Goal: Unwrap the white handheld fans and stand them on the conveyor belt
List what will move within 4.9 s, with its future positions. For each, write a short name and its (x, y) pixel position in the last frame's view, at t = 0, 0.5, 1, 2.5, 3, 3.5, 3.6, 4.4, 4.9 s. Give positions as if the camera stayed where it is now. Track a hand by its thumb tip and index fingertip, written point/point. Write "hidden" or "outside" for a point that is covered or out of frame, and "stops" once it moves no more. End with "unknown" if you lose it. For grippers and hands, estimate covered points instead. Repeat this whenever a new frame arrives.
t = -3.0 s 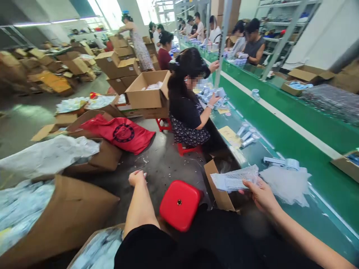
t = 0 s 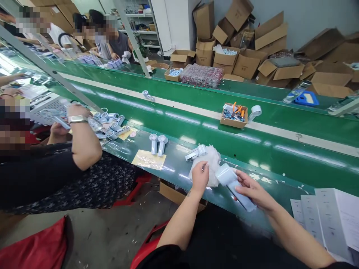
white handheld fan: (234, 186) (242, 201) (248, 219) hidden hidden hidden hidden hidden hidden
white handheld fan: (162, 144) (162, 144) (162, 144) (162, 144) (162, 144) (162, 144) (162, 144) (162, 143) (225, 167)
translucent plastic bag: hidden (214, 176) (214, 182) outside hidden hidden hidden hidden hidden
left hand: (208, 164)/(210, 162) (224, 171)/(224, 171) (219, 183)/(221, 184) outside unknown
right hand: (236, 186)/(231, 170) (239, 195)/(230, 175) (241, 206)/(233, 194) outside outside outside outside (224, 200)/(226, 204) (224, 161)/(219, 163)

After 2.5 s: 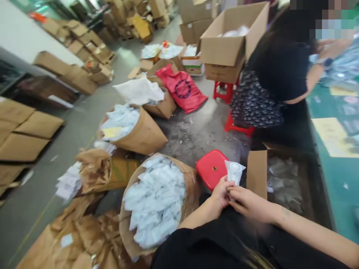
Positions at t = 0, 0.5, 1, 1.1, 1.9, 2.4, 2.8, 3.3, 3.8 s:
left hand: (234, 182)/(232, 177) (154, 179)/(155, 178) (183, 156)/(183, 156) (195, 155)/(197, 154) outside outside outside outside outside
right hand: (232, 201)/(230, 203) (228, 195)/(228, 197) (246, 190)/(247, 196) (251, 190)/(251, 196) outside outside outside outside outside

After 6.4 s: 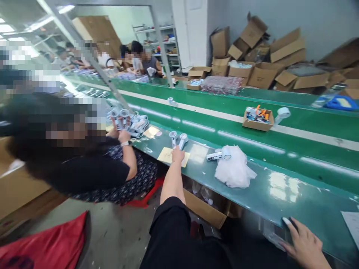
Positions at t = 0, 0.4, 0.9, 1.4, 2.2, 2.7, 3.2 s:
white handheld fan: (182, 142) (184, 143) (282, 189) (336, 249) (286, 231) (279, 237) (281, 233)
translucent plastic bag: hidden hidden hidden hidden (254, 196) (254, 199) (252, 186)
right hand: (278, 229)/(281, 218) (286, 226)/(281, 229) (287, 180)/(278, 181) (347, 250)/(332, 229) (299, 231)/(285, 224) (291, 238)/(278, 221) (291, 227)/(277, 205)

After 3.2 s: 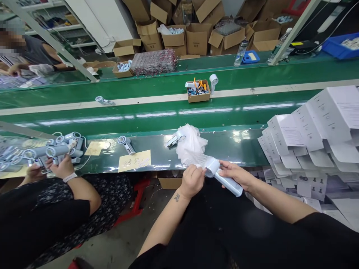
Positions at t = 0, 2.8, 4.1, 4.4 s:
white handheld fan: (126, 144) hidden (174, 137) (204, 139)
left hand: (203, 173)/(203, 176) outside (173, 140)/(175, 143) (188, 149)/(188, 145)
right hand: (219, 173)/(214, 162) outside (191, 131)/(190, 131) (196, 133)/(196, 133)

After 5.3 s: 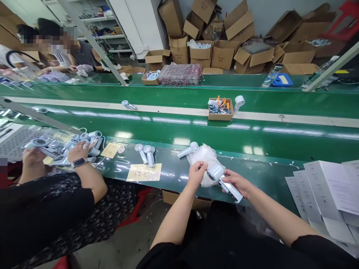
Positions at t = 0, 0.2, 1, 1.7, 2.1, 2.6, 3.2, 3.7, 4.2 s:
white handheld fan: (224, 182) (228, 184) (236, 178) (227, 209) (234, 180) (241, 172) stops
white handheld fan: (188, 150) (188, 150) (188, 150) (188, 150) (188, 150) (192, 142) (205, 159) (215, 178) (209, 185)
translucent plastic bag: (206, 165) (207, 157) (213, 158) (225, 206) (233, 178) (241, 171) (243, 174) stops
left hand: (207, 165)/(208, 167) (211, 169)/(213, 168) (227, 171)/(223, 163) (207, 196)/(209, 202) (208, 160)/(207, 158) (189, 152)/(186, 152) (202, 184)/(201, 173) (194, 170)/(197, 170) (203, 174)/(203, 176)
right hand: (222, 179)/(220, 174) (227, 178)/(224, 171) (233, 168)/(236, 165) (241, 205)/(245, 209) (231, 178)/(231, 173) (237, 172)/(243, 166) (211, 158)/(211, 158) (215, 175)/(213, 171) (210, 185)/(203, 172)

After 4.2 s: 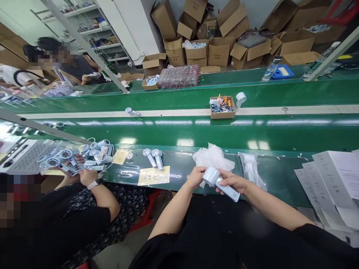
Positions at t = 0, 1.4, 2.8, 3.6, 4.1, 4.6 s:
white handheld fan: (220, 184) (224, 186) (238, 183) (264, 171) stops
white handheld fan: (158, 158) (158, 158) (158, 158) (186, 173) (210, 185) (208, 194)
translucent plastic bag: (206, 170) (212, 156) (234, 180) (265, 173) stops
left hand: (212, 174)/(212, 175) (206, 174)/(209, 174) (264, 215)/(270, 215) unknown
right hand: (220, 183)/(211, 171) (219, 180)/(220, 173) (246, 189)/(240, 182) (215, 162)/(217, 159) (205, 180)/(204, 175) (202, 192)/(204, 185)

